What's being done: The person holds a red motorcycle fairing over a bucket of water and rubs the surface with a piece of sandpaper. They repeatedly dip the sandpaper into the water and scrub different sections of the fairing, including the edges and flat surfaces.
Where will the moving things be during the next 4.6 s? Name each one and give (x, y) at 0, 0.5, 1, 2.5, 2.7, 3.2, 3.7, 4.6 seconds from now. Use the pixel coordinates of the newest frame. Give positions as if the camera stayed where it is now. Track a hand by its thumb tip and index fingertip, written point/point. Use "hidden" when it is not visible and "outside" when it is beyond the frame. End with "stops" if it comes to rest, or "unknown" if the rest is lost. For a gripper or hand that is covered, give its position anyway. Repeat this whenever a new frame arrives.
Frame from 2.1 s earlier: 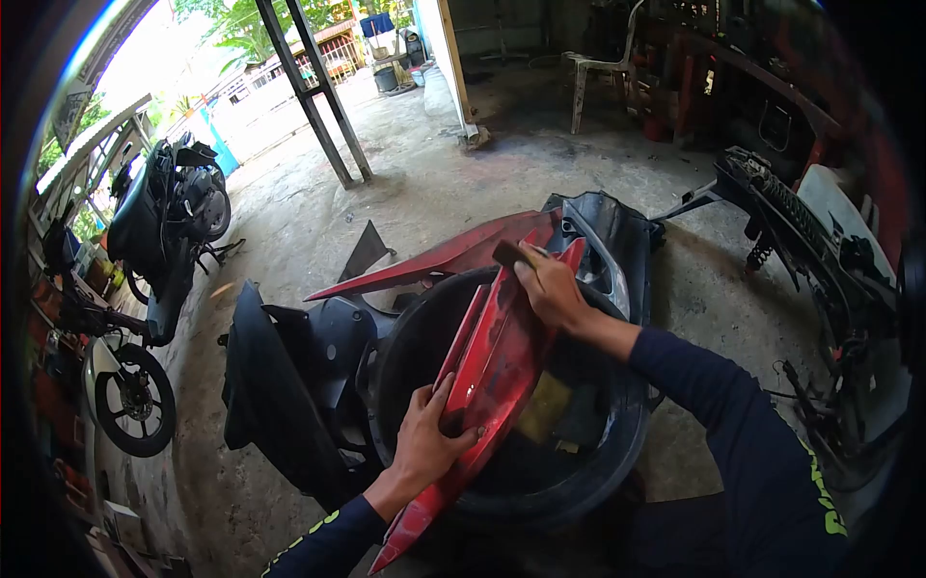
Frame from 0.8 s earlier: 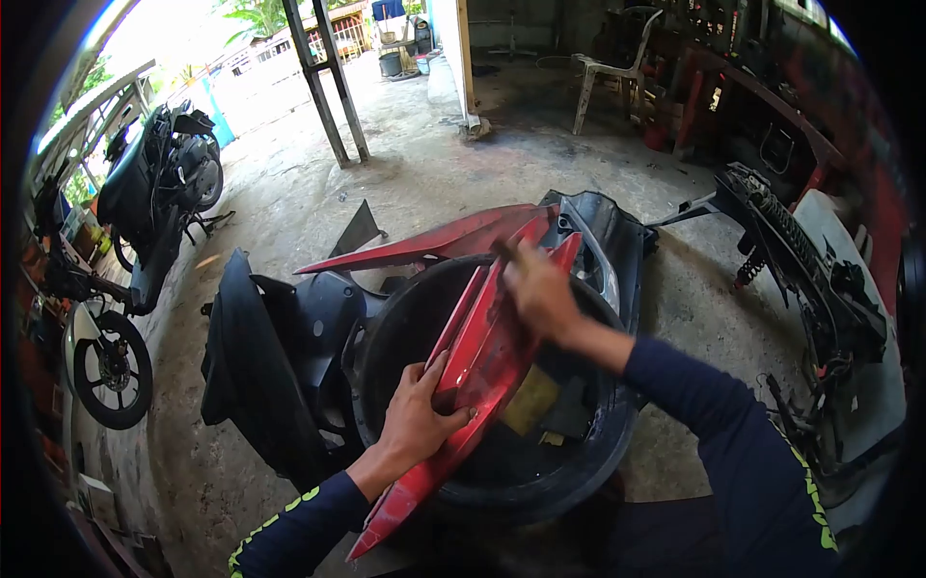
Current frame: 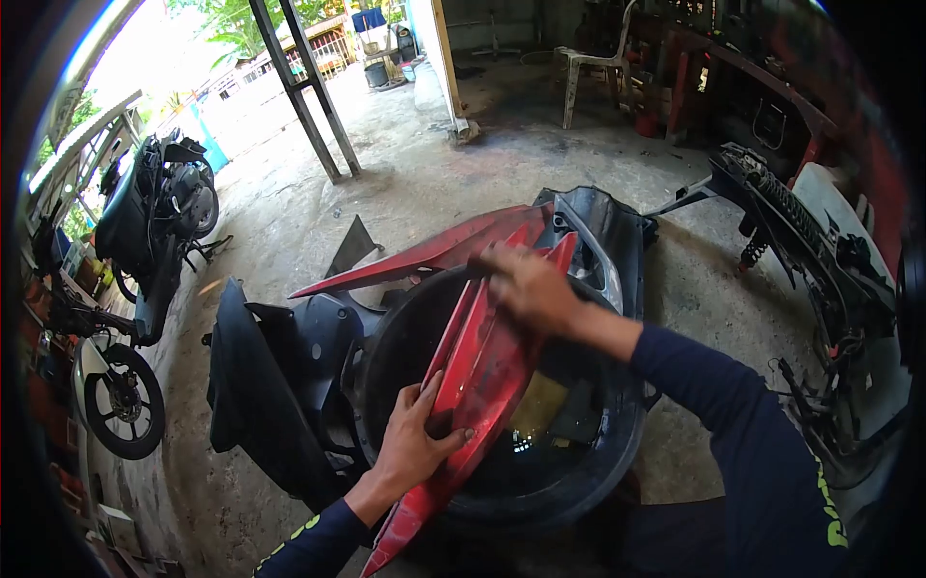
red motorcycle fairing: (480, 379) (473, 383) (480, 376) (437, 421) (434, 423) (437, 413) (448, 403) (451, 386)
folded piece of sandpaper: (488, 262) (501, 276) (528, 218) (450, 321) (431, 343) (445, 308) (456, 303) (469, 308)
left hand: (470, 432)/(437, 369) (463, 442)/(430, 376) (469, 445)/(441, 378) (454, 392)/(429, 342) (452, 396)/(428, 348) (446, 374)/(428, 336) (453, 398)/(422, 354) (447, 411)/(424, 356)
right hand: (494, 284)/(479, 254) (502, 299)/(501, 260) (529, 242)/(534, 236) (446, 342)/(433, 305) (437, 379)/(412, 347) (451, 328)/(437, 297) (460, 319)/(443, 295) (477, 341)/(452, 320)

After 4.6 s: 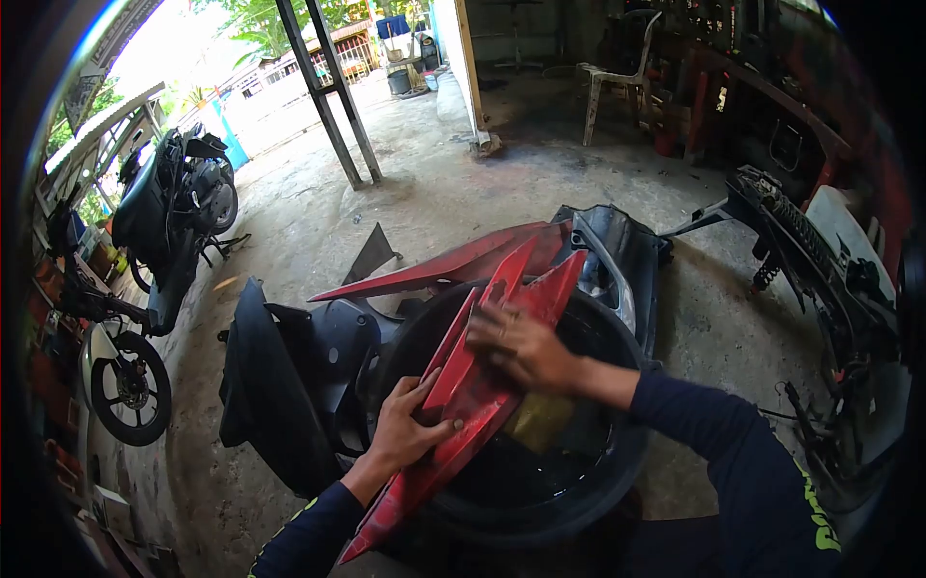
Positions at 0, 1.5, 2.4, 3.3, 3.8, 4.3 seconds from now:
red motorcycle fairing: (466, 397) (484, 390) (468, 407) (445, 398) (461, 398) (469, 399)
folded piece of sandpaper: (488, 322) (531, 229) hidden (546, 394) (538, 304) (535, 313)
left hand: (461, 421)/(441, 367) (468, 429)/(447, 369) (470, 445)/(442, 384) (453, 425)/(424, 369) (469, 427)/(429, 396) (482, 430)/(438, 400)
right hand: (494, 355)/(471, 333) (530, 236)/(537, 241) (533, 413)/(483, 356) (560, 400)/(548, 392) (516, 350)/(499, 329) (525, 356)/(508, 340)

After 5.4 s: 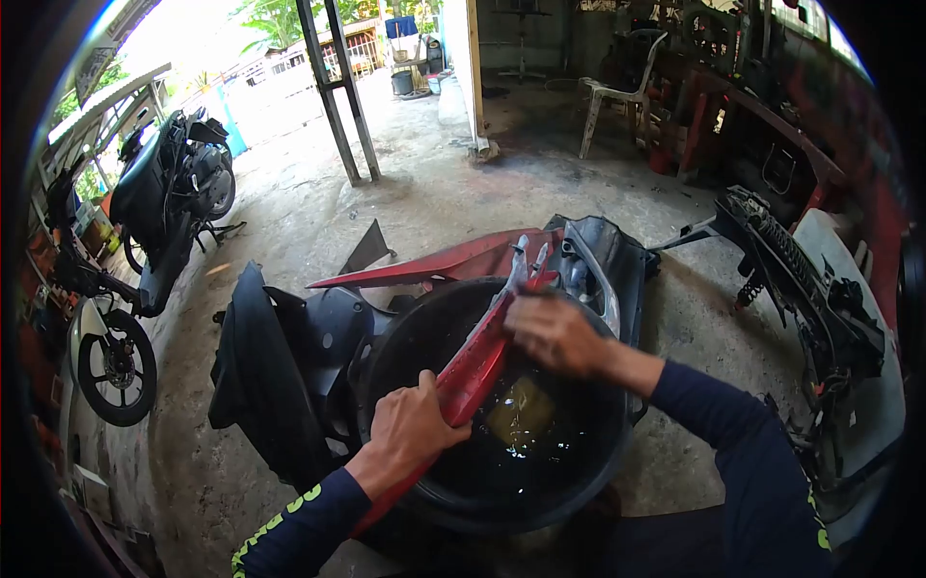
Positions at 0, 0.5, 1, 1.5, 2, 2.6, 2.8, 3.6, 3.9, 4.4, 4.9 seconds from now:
red motorcycle fairing: (459, 390) (458, 391) (448, 386) (445, 386) (444, 385) (438, 387) stops
folded piece of sandpaper: (532, 301) (551, 257) (519, 291) (522, 283) (528, 262) (533, 244) (550, 262) hidden hidden (480, 326) hidden
left hand: (467, 421)/(427, 390) (467, 423)/(425, 393) (457, 409)/(412, 384) (458, 410)/(412, 386) (457, 409)/(409, 385) (453, 415)/(403, 390) stops
right hand: (521, 336)/(509, 319) (538, 298)/(525, 281) (508, 337)/(489, 316) (505, 331)/(486, 305) (500, 301)/(488, 273) (519, 269)/(511, 240) (535, 300)/(510, 247) (523, 291)/(516, 233) (491, 285)/(483, 252) (477, 350)/(457, 324) (486, 301)/(476, 273)

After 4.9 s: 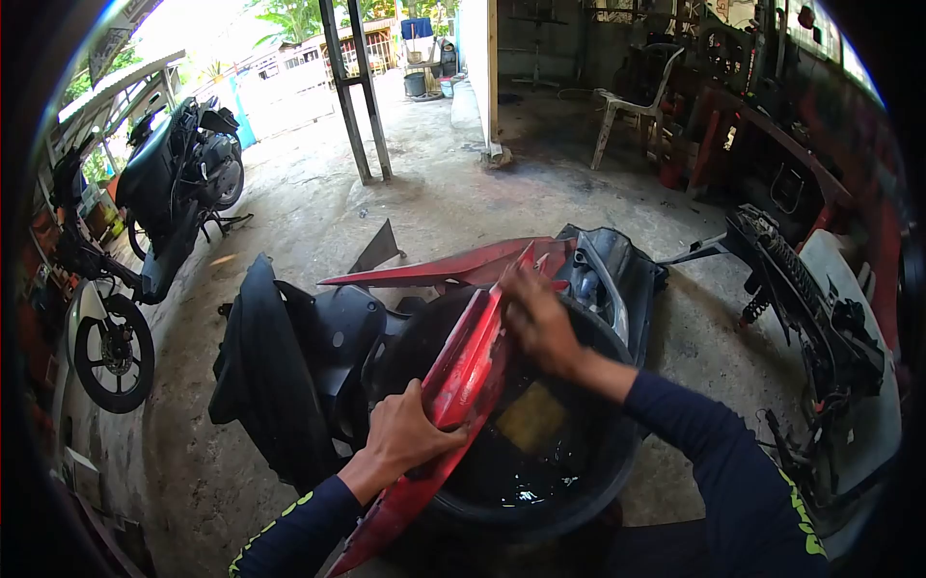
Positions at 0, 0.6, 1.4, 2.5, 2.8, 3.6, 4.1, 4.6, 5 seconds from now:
red motorcycle fairing: (454, 399) (454, 394) (476, 408) (467, 393) stops
left hand: (466, 424)/(418, 399) (467, 422)/(419, 397) (492, 439)/(441, 409) (469, 422)/(434, 389) (470, 425)/(434, 393) (475, 431)/(436, 399) stops
right hand: (507, 308)/(499, 279) (495, 323)/(488, 290) (539, 325)/(528, 297) (525, 332)/(517, 309) (533, 307)/(526, 287) (529, 348)/(515, 324) (525, 379)/(504, 358) (522, 337)/(512, 312) (531, 359)/(518, 338)

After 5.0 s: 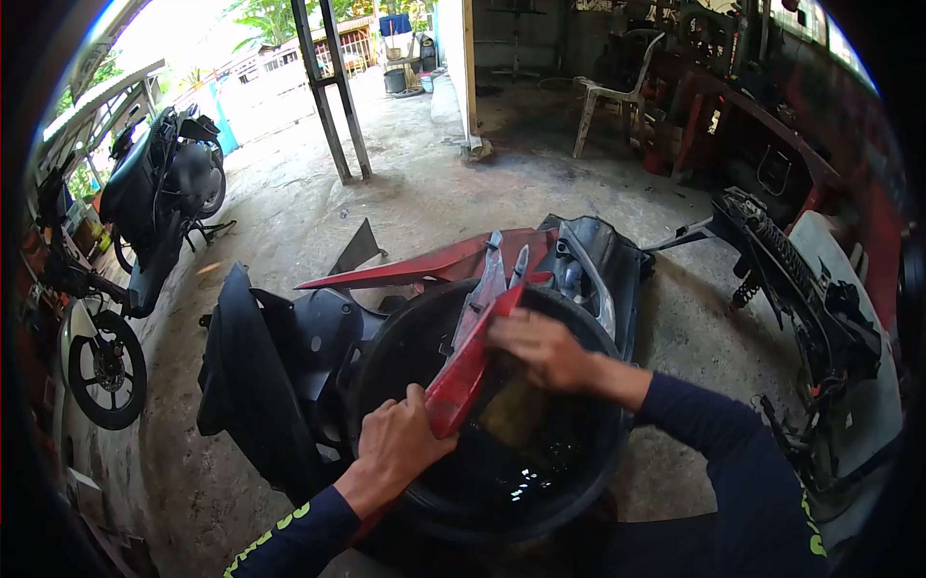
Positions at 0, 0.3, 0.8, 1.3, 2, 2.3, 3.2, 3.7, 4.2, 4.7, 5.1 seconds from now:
folded piece of sandpaper: hidden hidden hidden (492, 318) (555, 255) (514, 304) (510, 265) (510, 270) (501, 272) (525, 247) (550, 259)
right hand: (508, 357)/(493, 336) (501, 371)/(481, 346) (500, 361)/(479, 335) (499, 337)/(481, 297) (549, 270)/(536, 253) (519, 324)/(486, 302) (493, 328)/(477, 312) (495, 335)/(478, 320) (485, 334)/(467, 320) (501, 301)/(489, 284) (517, 306)/(506, 285)

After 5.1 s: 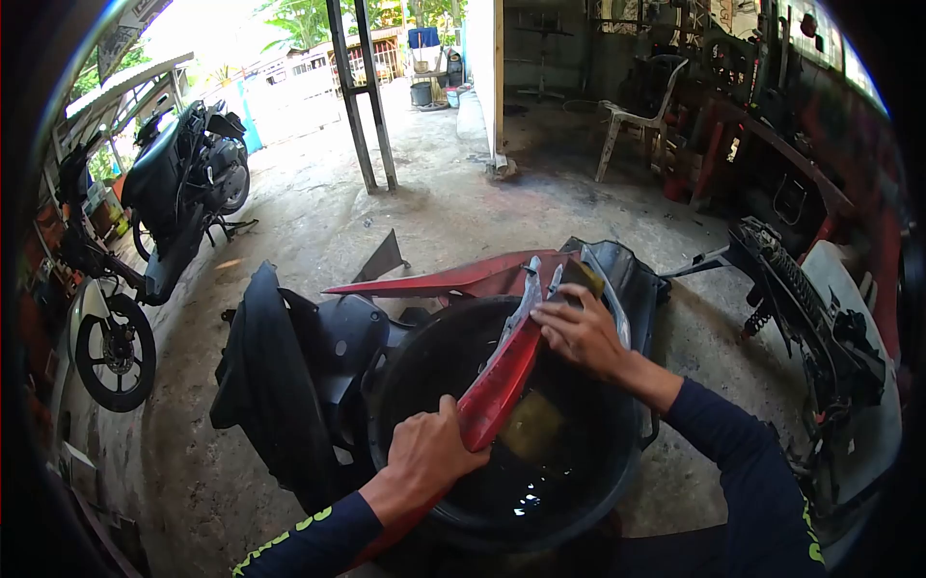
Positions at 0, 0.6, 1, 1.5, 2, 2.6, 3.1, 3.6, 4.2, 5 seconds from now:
folded piece of sandpaper: (579, 280) (575, 301) (588, 271) (587, 266) (574, 292) (588, 265) (568, 279) (557, 293) (562, 260) (583, 260)
left hand: (488, 443)/(444, 411) (493, 444)/(449, 411) (496, 442)/(455, 412) (498, 444)/(454, 410) (491, 439)/(449, 410) (494, 441)/(451, 409) (487, 437)/(443, 407) (486, 439)/(440, 408) (483, 428)/(435, 399) (504, 423)/(461, 402)
right hand: (545, 324)/(535, 303) (540, 355)/(531, 331) (558, 317)/(553, 291) (552, 306)/(546, 284) (540, 337)/(534, 314) (552, 309)/(546, 284) (538, 317)/(532, 297) (529, 332)/(521, 312) (530, 318)/(517, 297) (554, 305)/(548, 284)

